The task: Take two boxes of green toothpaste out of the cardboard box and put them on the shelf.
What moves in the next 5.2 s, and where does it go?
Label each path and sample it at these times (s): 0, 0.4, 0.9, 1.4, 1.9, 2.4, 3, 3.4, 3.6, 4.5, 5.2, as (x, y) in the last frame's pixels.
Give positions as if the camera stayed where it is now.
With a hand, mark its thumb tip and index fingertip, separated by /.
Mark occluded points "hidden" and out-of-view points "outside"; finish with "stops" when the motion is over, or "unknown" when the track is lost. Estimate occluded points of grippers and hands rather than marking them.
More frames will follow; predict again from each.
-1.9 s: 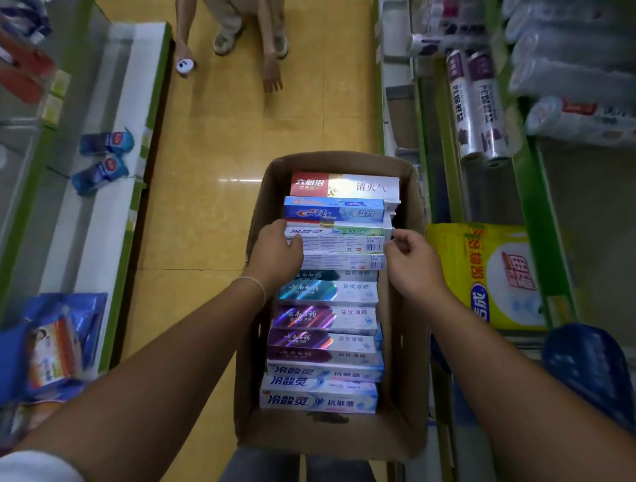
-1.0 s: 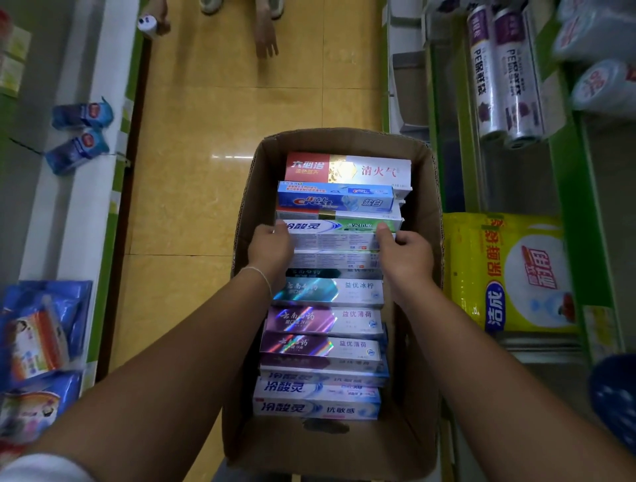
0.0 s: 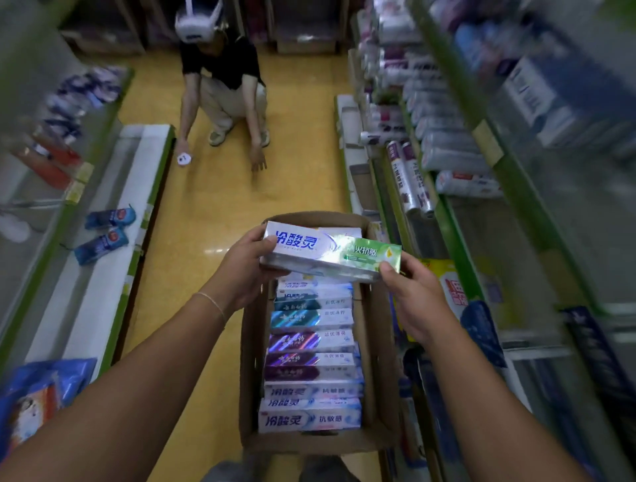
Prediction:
green and white toothpaste box: (333, 249) (320, 267) (325, 364) outside hidden hidden hidden hidden hidden hidden hidden
green and white toothpaste box: (326, 269) (301, 299) (293, 404) outside hidden hidden hidden hidden hidden hidden hidden
left hand: (274, 241)/(285, 231) (258, 234)/(264, 240) (251, 340)/(284, 317) (358, 468)/(369, 465) outside unknown
right hand: (379, 268)/(378, 254) (374, 297)/(381, 280) (401, 431)/(420, 388) outside unknown

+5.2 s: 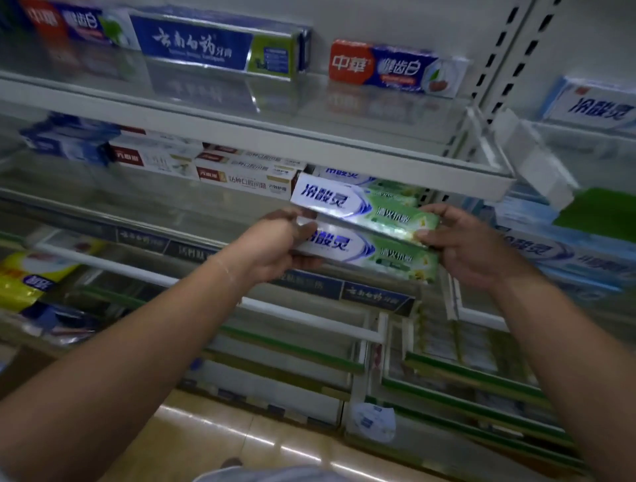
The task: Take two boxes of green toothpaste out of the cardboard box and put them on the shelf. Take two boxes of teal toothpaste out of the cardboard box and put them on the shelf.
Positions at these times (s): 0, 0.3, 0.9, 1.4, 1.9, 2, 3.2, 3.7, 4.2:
green and white toothpaste box: (365, 209) (371, 184) (378, 182) (375, 185) (377, 190) (368, 181) stops
green and white toothpaste box: (366, 251) (364, 227) (364, 215) (368, 217) (374, 216) (374, 216) (369, 204) stops
left hand: (316, 226)/(320, 220) (312, 204)/(314, 194) (318, 201)/(319, 188) (326, 211)/(326, 191) (327, 201)/(326, 188) (325, 203)/(321, 194) (247, 185)/(249, 183) (7, 226)/(34, 232) outside
right hand: (413, 249)/(413, 214) (411, 201)/(413, 195) (421, 189)/(432, 180) (429, 199)/(431, 201) (429, 220)/(429, 211) (421, 222)/(427, 207) (338, 198)/(337, 193) (206, 225)/(219, 206) outside

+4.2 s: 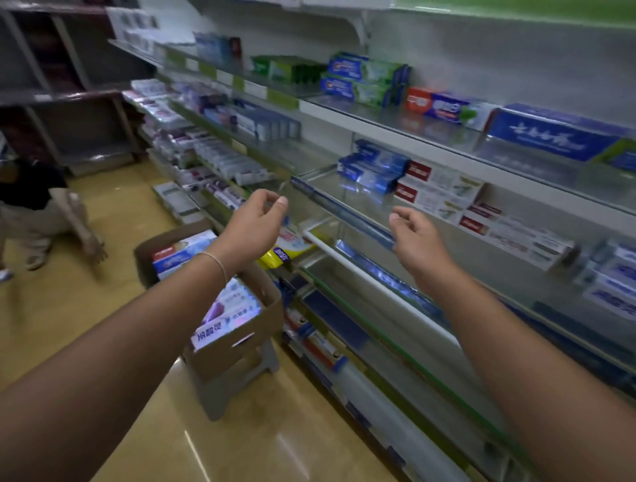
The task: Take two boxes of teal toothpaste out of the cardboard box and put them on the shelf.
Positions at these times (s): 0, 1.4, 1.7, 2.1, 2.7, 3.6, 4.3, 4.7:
teal and white toothpaste box: (199, 279) (199, 279) (199, 279) (199, 279) (199, 279) (197, 274) (198, 275) (207, 265)
left hand: (288, 195)/(285, 203) (164, 150)/(163, 153) (165, 176)/(163, 180) (161, 233)/(161, 238) (178, 284)/(176, 289) (178, 292)/(173, 291) (180, 293)/(176, 296) (185, 285)/(184, 286)
right hand: (391, 213)/(389, 207) (222, 148)/(220, 150) (212, 170)/(210, 172) (209, 220)/(207, 222) (225, 264)/(227, 265) (221, 269)/(219, 267) (213, 265)/(220, 262) (225, 257)/(222, 255)

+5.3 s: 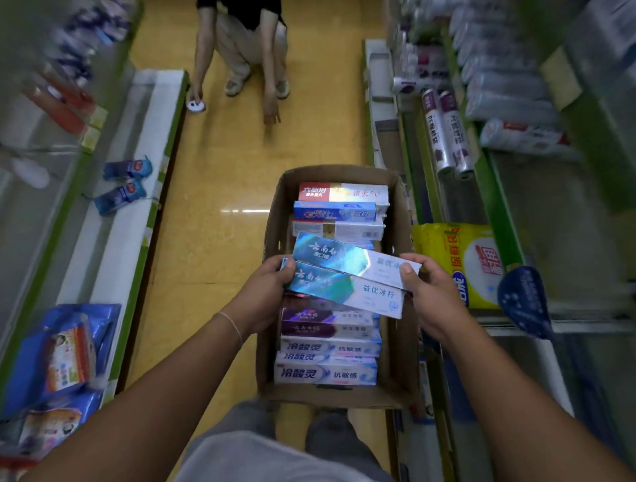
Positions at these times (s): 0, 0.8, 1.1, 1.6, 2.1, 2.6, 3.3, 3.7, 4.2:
teal and white toothpaste box: (356, 261) (471, 435) outside hidden hidden hidden hidden hidden hidden
teal and white toothpaste box: (344, 289) (423, 404) outside hidden hidden hidden hidden hidden hidden
left hand: (294, 261)/(305, 263) (367, 309)/(389, 324) outside unknown
right hand: (402, 264)/(398, 259) outside unknown

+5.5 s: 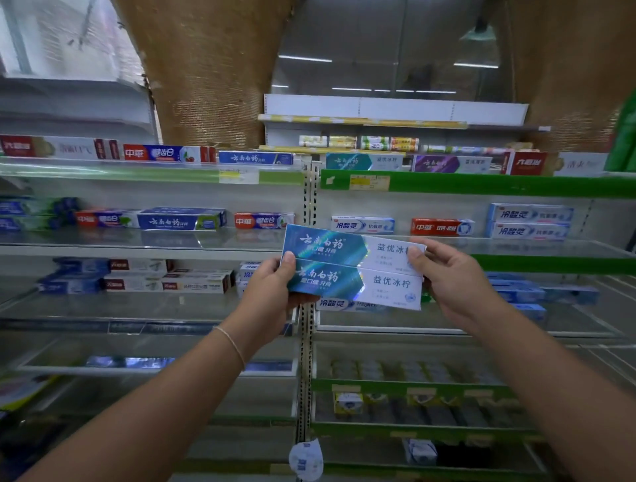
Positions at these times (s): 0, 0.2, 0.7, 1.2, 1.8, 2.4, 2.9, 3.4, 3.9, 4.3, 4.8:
teal and white toothpaste box: (354, 249) (347, 246) (354, 228) (388, 144) (393, 107) (384, 103) (382, 114) (375, 136) (364, 158) (366, 164) (367, 164)
teal and white toothpaste box: (352, 284) (344, 279) (350, 262) (385, 175) (379, 143) (365, 135) (365, 140) hidden hidden hidden hidden
left hand: (292, 254)/(304, 262) (286, 250)/(299, 255) (299, 236)/(306, 242) (338, 150)/(338, 159) (344, 125)/(343, 133) (337, 122)/(333, 126) (341, 129)/(338, 131) (333, 135)/(340, 137) (337, 133)/(331, 143) (343, 149)/(334, 143) (337, 121)/(325, 129)
right hand: (408, 252)/(405, 241) (403, 247)/(400, 236) (407, 235)/(404, 224) (435, 147)/(432, 143) (430, 112)/(429, 110) (417, 108)/(419, 107) (414, 117)/(413, 116) (408, 133)/(407, 131) (397, 150)/(394, 147) (397, 162)/(400, 159) (393, 126)/(394, 134)

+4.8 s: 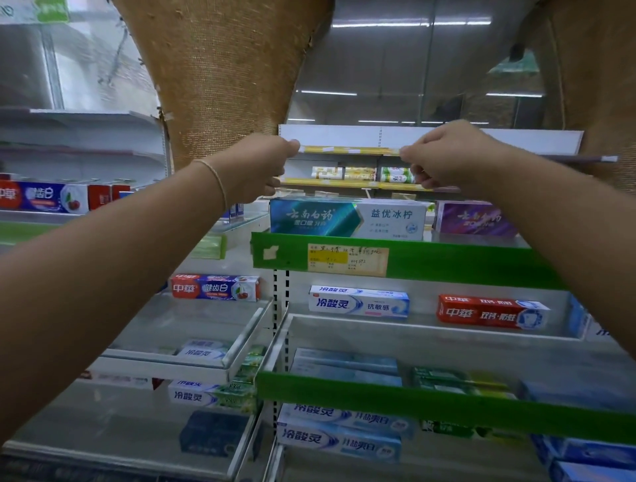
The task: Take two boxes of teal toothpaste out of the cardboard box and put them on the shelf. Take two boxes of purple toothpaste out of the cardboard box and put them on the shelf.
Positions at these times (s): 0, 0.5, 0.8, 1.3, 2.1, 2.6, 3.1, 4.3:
teal and white toothpaste box: hidden hidden hidden (344, 176) (345, 183) (331, 188) (331, 188) hidden
left hand: (298, 143)/(285, 157) (293, 166)/(282, 202) (296, 167)/(289, 200) (278, 142)/(282, 160) (272, 149)/(273, 166) (252, 156)/(264, 172) (114, 269)/(121, 234) unknown
right hand: (400, 151)/(404, 166) (379, 167)/(390, 198) (379, 166)/(389, 194) (405, 132)/(409, 144) (420, 142)/(420, 174) (375, 159)/(381, 167) (243, 241)/(252, 221) outside

